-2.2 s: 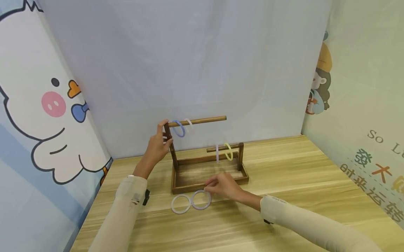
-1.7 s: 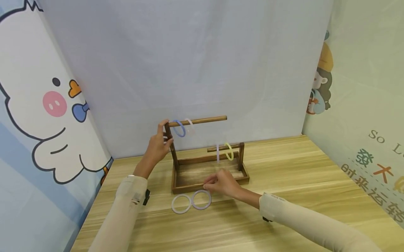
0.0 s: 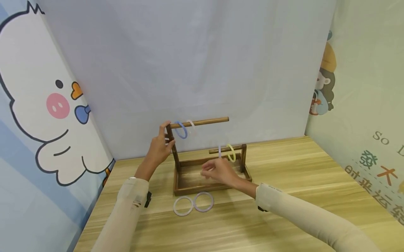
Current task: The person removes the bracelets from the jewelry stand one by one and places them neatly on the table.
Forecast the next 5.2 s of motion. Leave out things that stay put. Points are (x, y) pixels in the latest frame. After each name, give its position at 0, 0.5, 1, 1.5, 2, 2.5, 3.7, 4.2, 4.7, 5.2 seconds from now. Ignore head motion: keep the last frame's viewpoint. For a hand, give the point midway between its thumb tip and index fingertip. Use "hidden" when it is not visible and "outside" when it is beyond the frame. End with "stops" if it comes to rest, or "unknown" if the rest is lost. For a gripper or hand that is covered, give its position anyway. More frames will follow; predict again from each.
right hand: (199, 168) (199, 164) (196, 160) (193, 157) (193, 152) (194, 145) (193, 134) (191, 131) (193, 130) (196, 130)

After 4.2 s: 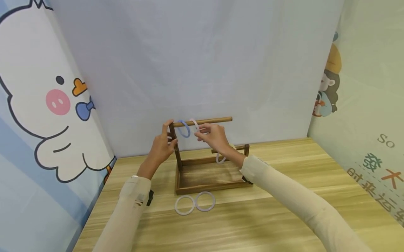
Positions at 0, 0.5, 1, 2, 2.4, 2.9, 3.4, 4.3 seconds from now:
pale pink bracelet: (194, 127) (195, 128) (198, 128) (211, 128) (216, 127) (221, 127) (227, 126) (234, 127)
right hand: (194, 131) (195, 129) (198, 129) (210, 128) (216, 128) (221, 127) (227, 127) (234, 128)

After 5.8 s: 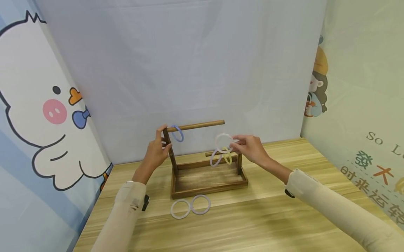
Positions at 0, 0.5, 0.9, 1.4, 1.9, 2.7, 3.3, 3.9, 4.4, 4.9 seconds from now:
pale pink bracelet: (224, 143) (222, 148) (221, 157) (220, 167) (219, 177) (219, 191) (218, 194) (218, 197) (219, 199) (219, 201)
right hand: (226, 141) (225, 145) (224, 152) (223, 161) (221, 170) (220, 181) (219, 184) (219, 189) (221, 190) (222, 192)

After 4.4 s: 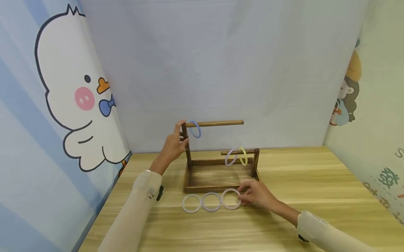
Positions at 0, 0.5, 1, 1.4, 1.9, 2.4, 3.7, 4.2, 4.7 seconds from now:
right hand: (233, 191) (234, 193) (234, 194) (234, 193) (233, 187) (228, 174) (212, 154) (208, 148) (203, 143)

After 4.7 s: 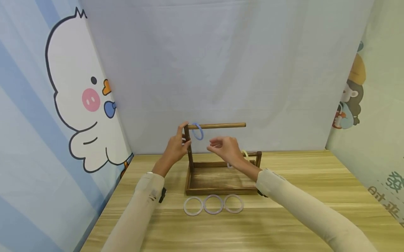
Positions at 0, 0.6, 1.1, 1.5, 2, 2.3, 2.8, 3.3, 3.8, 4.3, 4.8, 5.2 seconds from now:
blue bracelet: (198, 132) (198, 132) (198, 131) (198, 132) (199, 131) (200, 132) (205, 132) (212, 132) (220, 132) (227, 132) (233, 131) (236, 131)
right hand: (205, 144) (202, 138) (199, 136) (198, 134) (200, 133) (201, 132) (207, 133) (213, 132) (221, 132) (229, 133) (234, 132) (237, 132)

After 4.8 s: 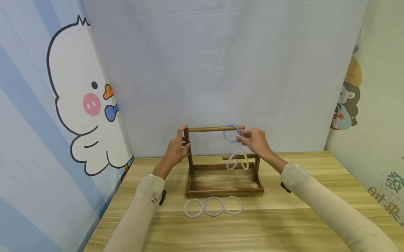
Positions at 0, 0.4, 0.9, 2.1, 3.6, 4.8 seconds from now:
blue bracelet: (232, 133) (235, 133) (239, 133) (252, 140) (254, 177) (253, 198)
right hand: (233, 134) (236, 134) (240, 133) (253, 139) (254, 169) (253, 190)

